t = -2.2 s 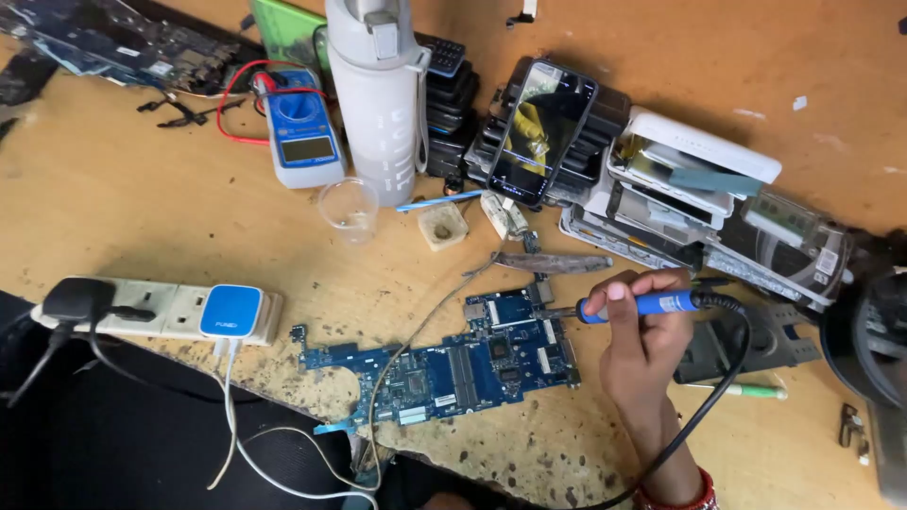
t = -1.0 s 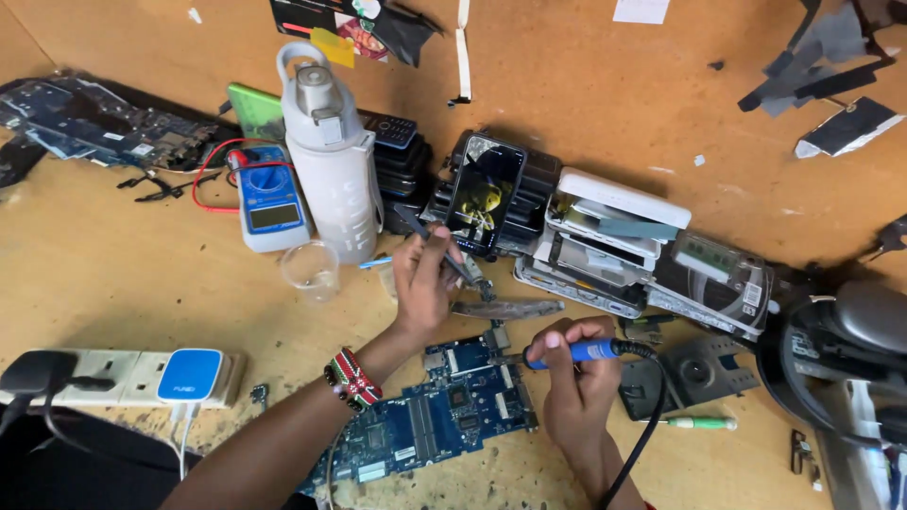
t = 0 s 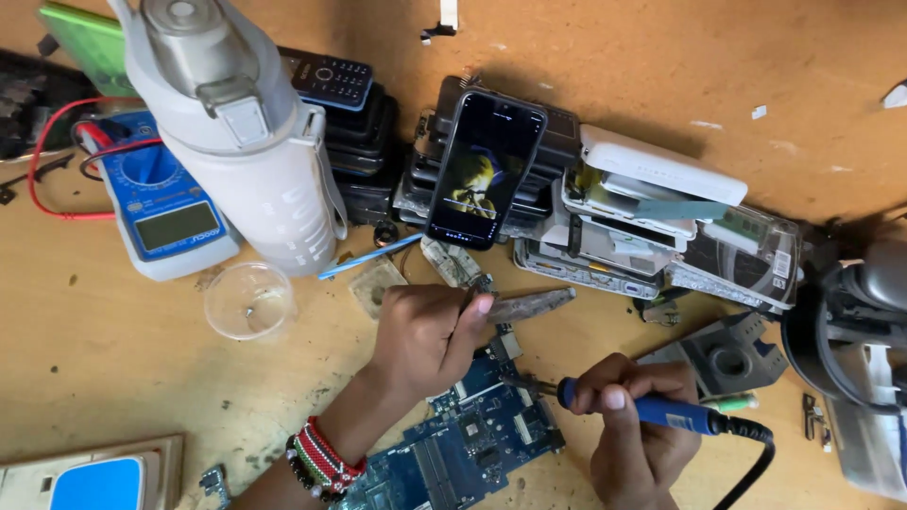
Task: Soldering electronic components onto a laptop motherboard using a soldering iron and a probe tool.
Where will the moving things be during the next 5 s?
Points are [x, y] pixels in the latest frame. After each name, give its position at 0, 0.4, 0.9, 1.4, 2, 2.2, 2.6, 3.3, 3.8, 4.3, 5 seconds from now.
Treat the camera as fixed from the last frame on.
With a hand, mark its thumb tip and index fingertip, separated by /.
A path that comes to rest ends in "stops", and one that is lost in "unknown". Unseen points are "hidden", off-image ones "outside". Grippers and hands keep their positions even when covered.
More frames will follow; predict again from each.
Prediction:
blue soldering iron: [633, 405] [627, 404] [628, 404] [631, 400] [630, 400] [631, 399] [629, 404] [628, 405] [628, 404] [621, 410] [613, 408]
dark metal tweezers (probe tool): [479, 288] [477, 313] [474, 317] [480, 327] [485, 331] [482, 321] [488, 326] [494, 330] stops
left hand: [483, 302]/[463, 339] [488, 318]/[460, 348] [487, 324]/[460, 352] [494, 333]/[464, 359] [499, 338]/[479, 359] [497, 330]/[482, 342] [519, 335]/[497, 339] [527, 344]/[494, 351] stops
right hand: [613, 381]/[623, 387] [603, 379]/[615, 387] [608, 375]/[618, 384] [611, 374]/[625, 380] [606, 373]/[627, 382] [608, 372]/[626, 382] [605, 376]/[625, 386] [606, 378]/[626, 388] [607, 379]/[626, 390] [596, 384]/[617, 391] [588, 377]/[610, 385]

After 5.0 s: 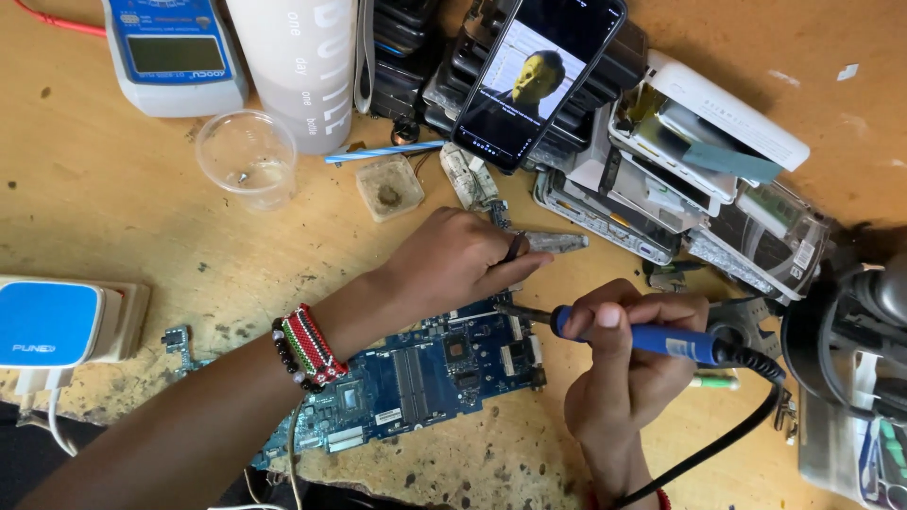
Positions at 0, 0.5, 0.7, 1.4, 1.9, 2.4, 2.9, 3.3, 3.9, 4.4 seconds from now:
blue soldering iron: [632, 336] [647, 320] [630, 333] [636, 322] [652, 328] [657, 317] stops
left hand: [545, 262]/[496, 273] [545, 262]/[505, 273] [543, 260]/[498, 274] [542, 257]/[505, 268] [541, 256]/[509, 271] [542, 255]/[500, 269] [542, 252]/[509, 268] stops
right hand: [613, 299]/[632, 314] [631, 288]/[651, 302] [618, 298]/[634, 309] [620, 287]/[635, 302] [663, 299]/[664, 309] [673, 288]/[671, 302] [667, 287]/[667, 297] stops

